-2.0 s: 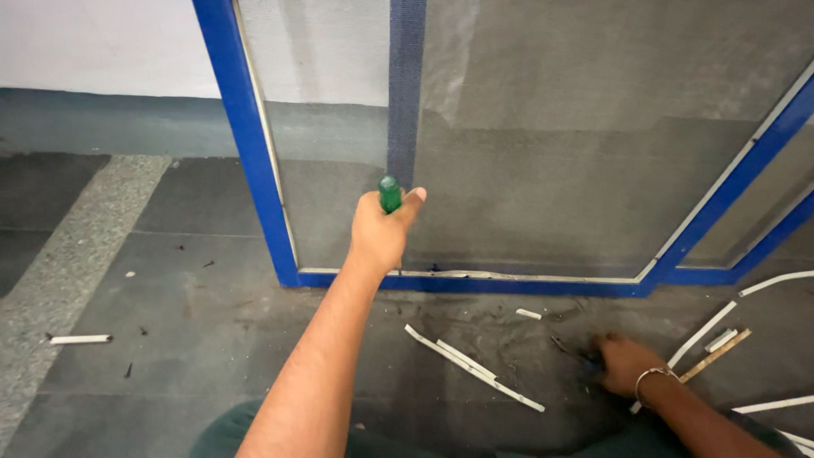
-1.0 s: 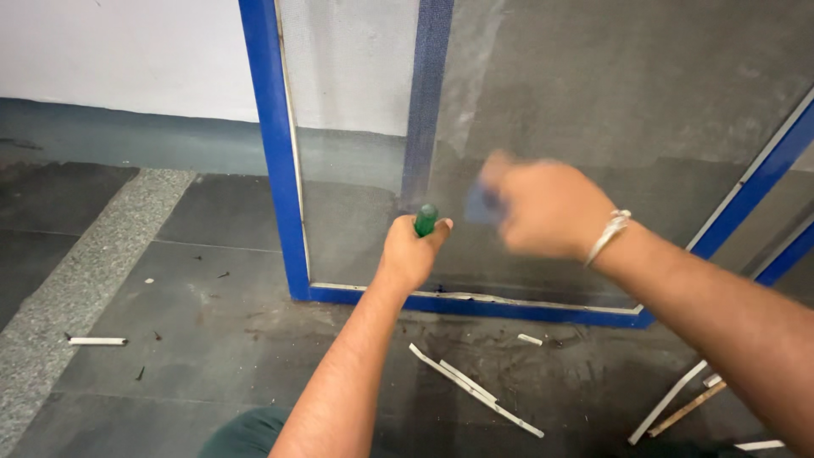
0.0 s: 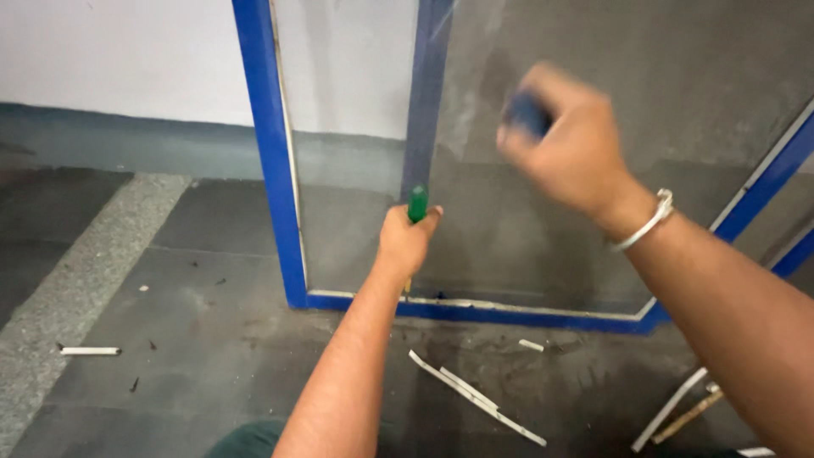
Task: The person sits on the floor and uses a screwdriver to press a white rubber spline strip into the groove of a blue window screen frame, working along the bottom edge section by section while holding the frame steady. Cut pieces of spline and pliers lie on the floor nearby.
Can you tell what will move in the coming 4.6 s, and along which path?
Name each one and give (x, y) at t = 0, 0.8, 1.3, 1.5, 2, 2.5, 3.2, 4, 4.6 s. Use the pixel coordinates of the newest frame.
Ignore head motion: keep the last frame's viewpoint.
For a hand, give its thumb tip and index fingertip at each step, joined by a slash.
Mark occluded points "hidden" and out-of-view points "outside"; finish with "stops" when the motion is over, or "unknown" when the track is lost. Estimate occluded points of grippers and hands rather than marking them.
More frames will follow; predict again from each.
green-handled screwdriver with yellow shaft: (417, 216) (415, 209) (410, 229) (411, 235) (401, 261) (402, 337) (469, 394) (438, 302) (471, 382)
blue-handled pliers: (527, 114) (517, 118) (531, 376) stops
left hand: (441, 206)/(429, 232) (437, 201)/(428, 225) (423, 251)/(410, 241) (376, 307)/(367, 283) (384, 298)/(372, 284) (385, 293)/(365, 277) (381, 294)/(365, 276) (379, 295)/(366, 278) (372, 292)/(365, 282)
right hand: (500, 140)/(510, 123) (493, 174)/(494, 154) (541, 396)/(541, 376) (510, 352)/(522, 333) (379, 189)/(375, 186) (379, 391)/(370, 382) (485, 442)/(476, 411) (471, 315)/(469, 308) (487, 431)/(480, 385)

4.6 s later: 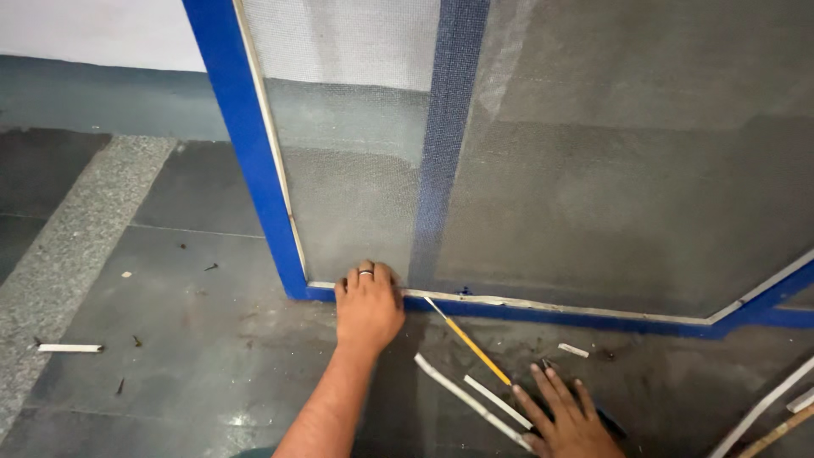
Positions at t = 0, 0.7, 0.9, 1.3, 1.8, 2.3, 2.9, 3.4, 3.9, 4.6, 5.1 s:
green-handled screwdriver with yellow shaft: (507, 382) (523, 373) (544, 365) (613, 359) (615, 335) (591, 291) (592, 390) (563, 286) (599, 325) (590, 385) (654, 352)
blue-framed mesh window screen: (528, 142) (541, 134) (562, 136) (638, 142) (635, 152) (631, 154) (619, 154) (611, 162) (615, 159) (603, 152) (616, 153)
left hand: (395, 290)/(386, 278) (309, 278)/(258, 267) (330, 282)/(296, 265) (384, 284)/(362, 269) (391, 298)/(362, 267) (392, 299)/(360, 267) (386, 297)/(353, 265) (388, 300)/(357, 268) stops
right hand: (527, 442)/(520, 389) (558, 431)/(539, 382) (607, 425)/(579, 376) (681, 421)/(660, 386) (685, 372)/(666, 350) (642, 286)/(634, 268) (645, 436)/(629, 414) (599, 274)/(625, 280) (652, 346)/(649, 339) (641, 402)/(631, 410) (731, 400)/(724, 378)

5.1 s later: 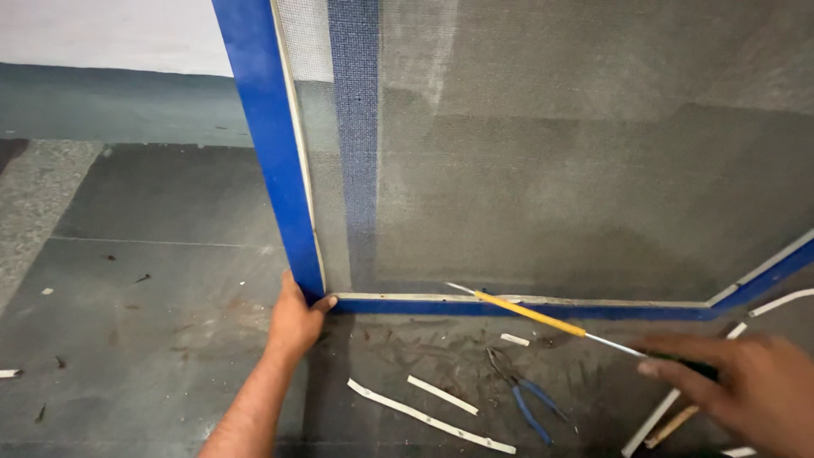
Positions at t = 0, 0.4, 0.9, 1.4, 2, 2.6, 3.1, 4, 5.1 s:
green-handled screwdriver with yellow shaft: (584, 333) (553, 327) (488, 275) (556, 348) (556, 343) (489, 285) (515, 391) (536, 351) (491, 274)
blue-framed mesh window screen: (547, 142) (557, 139) (564, 137) (567, 134) (551, 142) (547, 144) (551, 143) (557, 132) (572, 132)
right hand: (647, 375)/(644, 355) (594, 351)/(596, 339) (507, 270)/(517, 265) (600, 381)/(594, 361) (604, 380)/(592, 361) (521, 291)/(532, 294) (543, 430)/(547, 414) (568, 386)/(561, 364) (542, 279)/(549, 274)

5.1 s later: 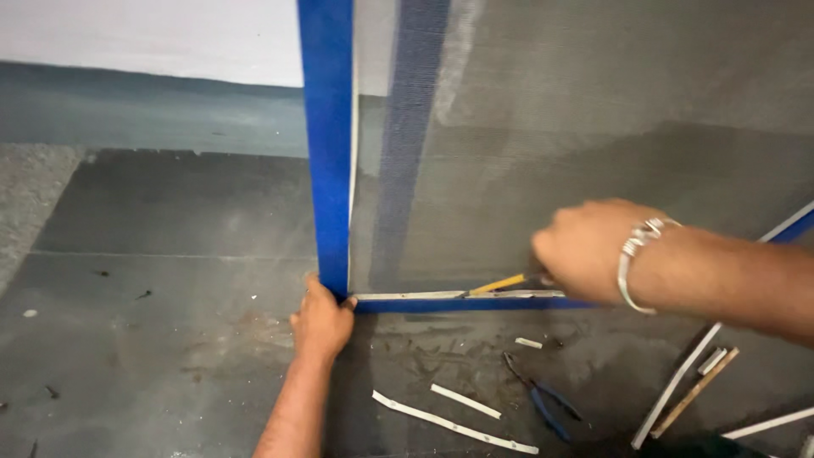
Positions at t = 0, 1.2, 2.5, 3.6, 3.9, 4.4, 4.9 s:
green-handled screwdriver with yellow shaft: (521, 279) (557, 324) (530, 329) (477, 315) (533, 321) (508, 322) (499, 312)
blue-framed mesh window screen: (575, 142) (578, 133) (549, 144) (553, 141) stops
right hand: (573, 282)/(577, 277) (625, 358)/(588, 327) (566, 351)/(539, 326) (509, 337)/(479, 305) (564, 346)/(540, 317) (532, 341)/(512, 315) (519, 330)/(501, 308)

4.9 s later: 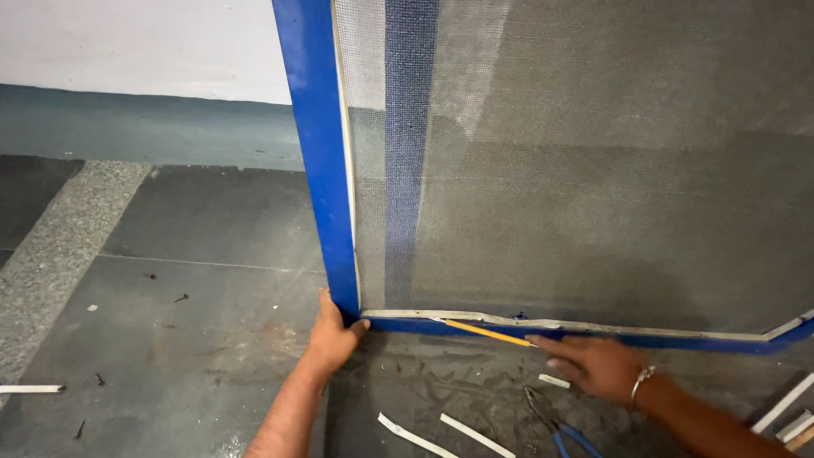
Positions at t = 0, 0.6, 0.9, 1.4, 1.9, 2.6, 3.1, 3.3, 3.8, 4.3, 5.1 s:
green-handled screwdriver with yellow shaft: (528, 343) (484, 344) (497, 334) (517, 351) (488, 347) (561, 359) (717, 357) (709, 353) (653, 367) (647, 372) (616, 367)
blue-framed mesh window screen: (581, 159) (590, 156) (578, 160) (578, 155) (570, 154) (646, 155) stops
white spline strip: (438, 314) (438, 314) (438, 314) (438, 314) (438, 314) (438, 314) (438, 310) (443, 313) (438, 284) (555, 257) (586, 290)
left hand: (365, 321)/(327, 283) (366, 318)/(336, 286) (367, 322)/(341, 286) (368, 323)/(341, 288) (368, 324)/(333, 287) (433, 330)/(416, 318) (453, 295)/(447, 289) (450, 293)/(454, 283) (479, 300)/(462, 293) (547, 301)/(517, 295) (558, 310)/(549, 304)
right hand: (550, 365)/(531, 339) (510, 363)/(510, 342) (518, 351)/(519, 338) (538, 367)/(543, 359) (501, 363)/(507, 357) (578, 398)/(585, 399) (698, 370)/(671, 380) (688, 367)/(663, 375) (611, 375)/(602, 371) (602, 386)/(593, 388) (568, 374)/(564, 374)

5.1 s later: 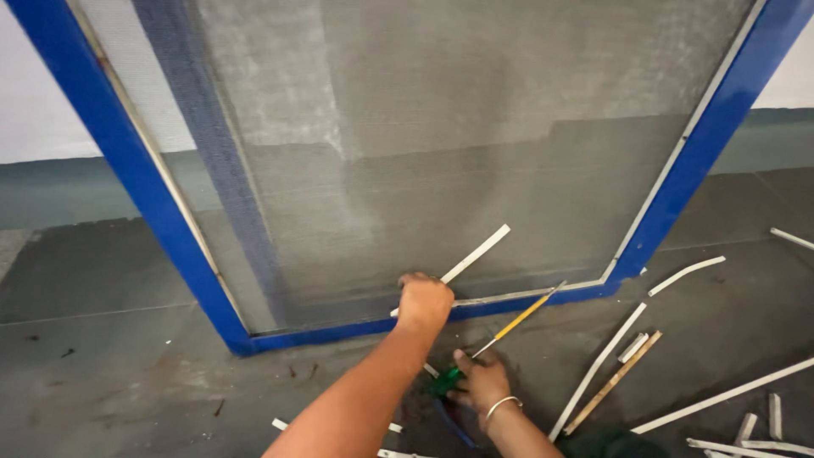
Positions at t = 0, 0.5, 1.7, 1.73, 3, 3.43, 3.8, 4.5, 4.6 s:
green-handled screwdriver with yellow shaft: (497, 337) (493, 337) (493, 338) (493, 339) (490, 336) (489, 337) (484, 338) (511, 324) (524, 306)
white spline strip: (452, 274) (319, 316) (318, 302) (325, 294) (311, 339) (473, 346) (326, 298) (188, 397) (188, 397)
left hand: (435, 296)/(430, 293) (362, 312)/(362, 321) (341, 300)/(330, 301) (353, 297)/(341, 298) (322, 319)/(322, 316) (458, 337)/(460, 334) (328, 313)/(320, 299) (386, 404)/(363, 378) (321, 365)/(288, 365)
right hand: (458, 352)/(459, 353) (453, 352)/(452, 352) (452, 353)/(453, 353) (452, 353)/(453, 353) (449, 351)/(451, 351) (445, 358)/(442, 355) (441, 359)/(443, 358) (489, 340)/(481, 346) (516, 335)/(511, 336)

